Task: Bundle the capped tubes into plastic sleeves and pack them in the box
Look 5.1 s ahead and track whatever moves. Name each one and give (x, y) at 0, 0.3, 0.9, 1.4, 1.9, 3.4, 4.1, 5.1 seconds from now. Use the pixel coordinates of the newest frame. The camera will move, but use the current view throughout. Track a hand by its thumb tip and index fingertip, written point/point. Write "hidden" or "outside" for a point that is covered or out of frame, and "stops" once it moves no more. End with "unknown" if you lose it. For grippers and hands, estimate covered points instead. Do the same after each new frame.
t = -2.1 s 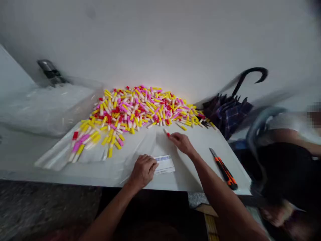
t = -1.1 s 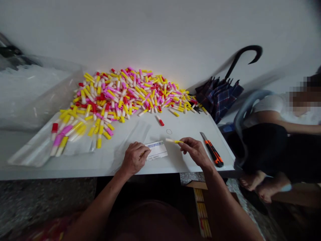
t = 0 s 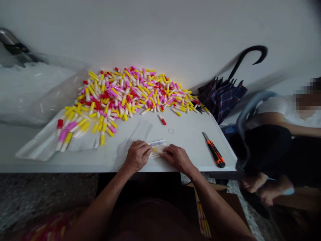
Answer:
red-capped white tube: (162, 120) (162, 120) (162, 120) (162, 120) (161, 119) (159, 146) (152, 147) (150, 152)
yellow-capped white tube: (157, 151) (155, 149) (151, 152) hidden hidden hidden hidden hidden
right hand: (161, 153)/(161, 153) (160, 151)/(161, 152) (154, 155)/(157, 150) (151, 156)/(155, 143) (163, 123)/(165, 124) (163, 153)/(165, 157) (160, 151)/(161, 155) (156, 160)/(152, 154)

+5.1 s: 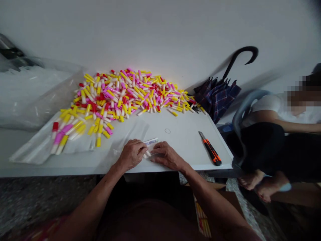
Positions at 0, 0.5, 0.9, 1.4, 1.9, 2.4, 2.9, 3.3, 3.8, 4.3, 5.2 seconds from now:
yellow-capped white tube: hidden hidden hidden hidden hidden (176, 104) (173, 121) stops
red-capped white tube: hidden hidden hidden hidden hidden hidden hidden (168, 111) (170, 113) (171, 140) (154, 150)
right hand: (153, 160)/(150, 154) (152, 157)/(147, 140) (151, 158)/(146, 141) (151, 159)/(145, 142) (175, 107)/(177, 104) (175, 103)/(174, 105) (176, 124)/(177, 124) (166, 112)/(166, 111) (169, 113)/(169, 115) (173, 132)/(170, 130) (157, 153)/(158, 156)

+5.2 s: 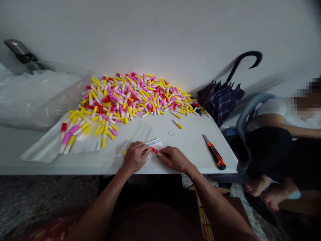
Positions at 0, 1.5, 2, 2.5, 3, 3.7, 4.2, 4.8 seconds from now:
red-capped white tube: (157, 153) (150, 155) (148, 155) hidden hidden hidden hidden hidden
right hand: (160, 155)/(161, 158) (156, 160)/(154, 145) (154, 162)/(152, 143) (153, 159)/(150, 141) (152, 159)/(149, 142) (164, 116)/(164, 116) (169, 118)/(170, 115) (148, 108)/(152, 107)

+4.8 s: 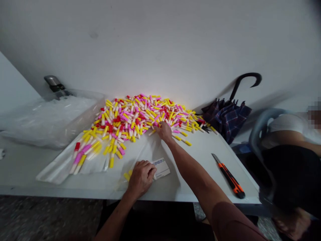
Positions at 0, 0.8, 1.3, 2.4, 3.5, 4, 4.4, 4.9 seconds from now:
pink-capped white tube: (159, 126) (178, 155) (162, 168) (164, 165) hidden hidden hidden hidden
clear plastic sleeve: (128, 177) (129, 177) (129, 178) (129, 177) (135, 175) (137, 174) (136, 175) (129, 178)
right hand: (155, 126)/(158, 125) (182, 148)/(182, 146) (166, 165)/(165, 162) (170, 171)/(172, 176) unknown

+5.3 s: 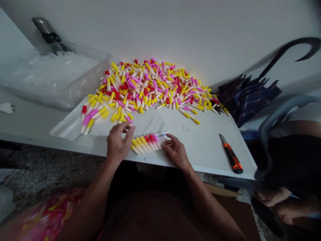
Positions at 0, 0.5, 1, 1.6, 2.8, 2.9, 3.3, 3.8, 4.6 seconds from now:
red-capped white tube: (149, 143) (149, 143) (148, 141) (151, 142) (157, 150) (155, 150) (159, 146) (164, 160) hidden
yellow-capped white tube: (145, 143) (145, 143) (147, 144) (148, 144) (156, 153) (155, 154) (159, 150) (163, 164) hidden
red-capped white tube: (153, 141) (153, 141) (153, 140) (155, 141) (160, 146) (159, 147) (162, 142) (166, 156) hidden
pink-capped white tube: (157, 141) (157, 141) (157, 140) (158, 139) (163, 143) (163, 143) (165, 138) (168, 152) (229, 214)
white printed card: (160, 139) (161, 140) (160, 139) (160, 134) (171, 133) (178, 128) (193, 136) stops
clear plastic sleeve: (144, 144) (143, 144) (148, 143) (146, 145) (154, 154) (153, 155) (158, 151) (162, 162) (227, 216)
left hand: (134, 128)/(132, 124) (150, 161)/(153, 154) (151, 138)/(151, 132) (161, 132)/(152, 137) (169, 140)/(164, 143) (168, 140)/(162, 144) (169, 134)/(164, 138) (170, 143)/(167, 153) (175, 154)/(172, 152)
right hand: (162, 145)/(165, 135) (163, 145)/(165, 136) (162, 144)/(165, 134) (165, 142)/(163, 131) (185, 120)/(184, 131) (202, 113)/(199, 123) (211, 127)/(212, 127) (175, 148)/(170, 156) (237, 214)/(229, 216)

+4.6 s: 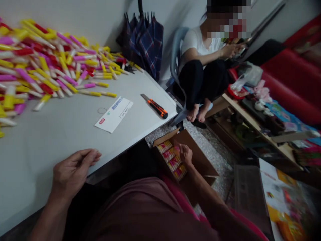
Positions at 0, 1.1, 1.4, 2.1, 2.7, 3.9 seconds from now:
yellow-capped white tube: hidden hidden hidden hidden (121, 162) (108, 179)
pink-capped white tube: (177, 145) (176, 142) (176, 141) (182, 140) (123, 141) (104, 160)
clear plastic sleeve: (176, 148) (173, 144) (174, 144) (180, 143) (121, 160) (108, 178)
left hand: (95, 152)/(94, 151) (95, 155)/(93, 153) (94, 155)/(92, 153) (111, 150)/(106, 142) (128, 140)/(129, 137) unknown
right hand: (179, 142)/(177, 147) (181, 141)/(181, 147) (180, 141)/(180, 147) (191, 136)/(191, 142) (139, 123)/(137, 130) (107, 151)/(117, 155)

